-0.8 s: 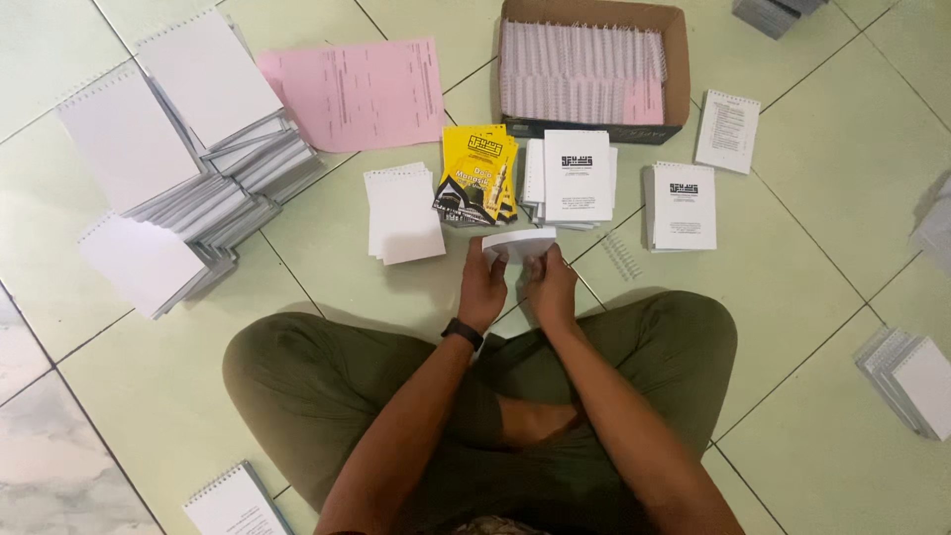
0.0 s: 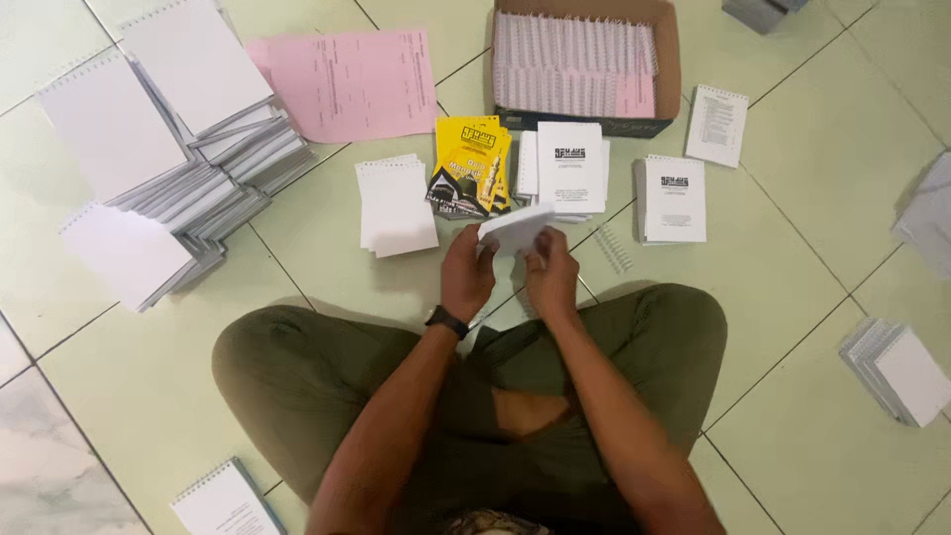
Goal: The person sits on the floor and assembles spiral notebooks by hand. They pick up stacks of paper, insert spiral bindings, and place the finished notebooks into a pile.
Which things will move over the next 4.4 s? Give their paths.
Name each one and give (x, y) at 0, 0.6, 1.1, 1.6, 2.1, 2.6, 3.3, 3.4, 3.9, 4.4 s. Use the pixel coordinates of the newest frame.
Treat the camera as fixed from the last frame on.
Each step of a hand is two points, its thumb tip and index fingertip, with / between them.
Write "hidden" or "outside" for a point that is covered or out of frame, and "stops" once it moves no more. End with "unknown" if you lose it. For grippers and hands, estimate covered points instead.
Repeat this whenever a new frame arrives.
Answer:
stack of white punched paper: (516, 229) (443, 338) (476, 377) (487, 390) (498, 400) (497, 403) (495, 411) (494, 411) stops
white wire spiral binding: hidden (521, 253) (490, 316) (509, 326) (519, 333) (515, 332) (512, 336) (511, 336) (506, 333) (494, 331)
left hand: (490, 246)/(488, 235) (432, 353)/(431, 320) (467, 384)/(469, 359) (468, 401)/(476, 376) (478, 410)/(487, 361) (473, 411)/(488, 357) (473, 419)/(485, 357) (469, 419)/(487, 355) (462, 419)/(479, 354) (464, 418)/(473, 354)
right hand: (533, 258)/(542, 239) (530, 280)/(532, 254) (498, 339)/(484, 305) (507, 348)/(492, 314) (514, 361)/(500, 326) (509, 369)/(494, 328) (513, 388)/(485, 344) (510, 383)/(491, 353) (508, 375)/(478, 335) (508, 362)/(490, 323)

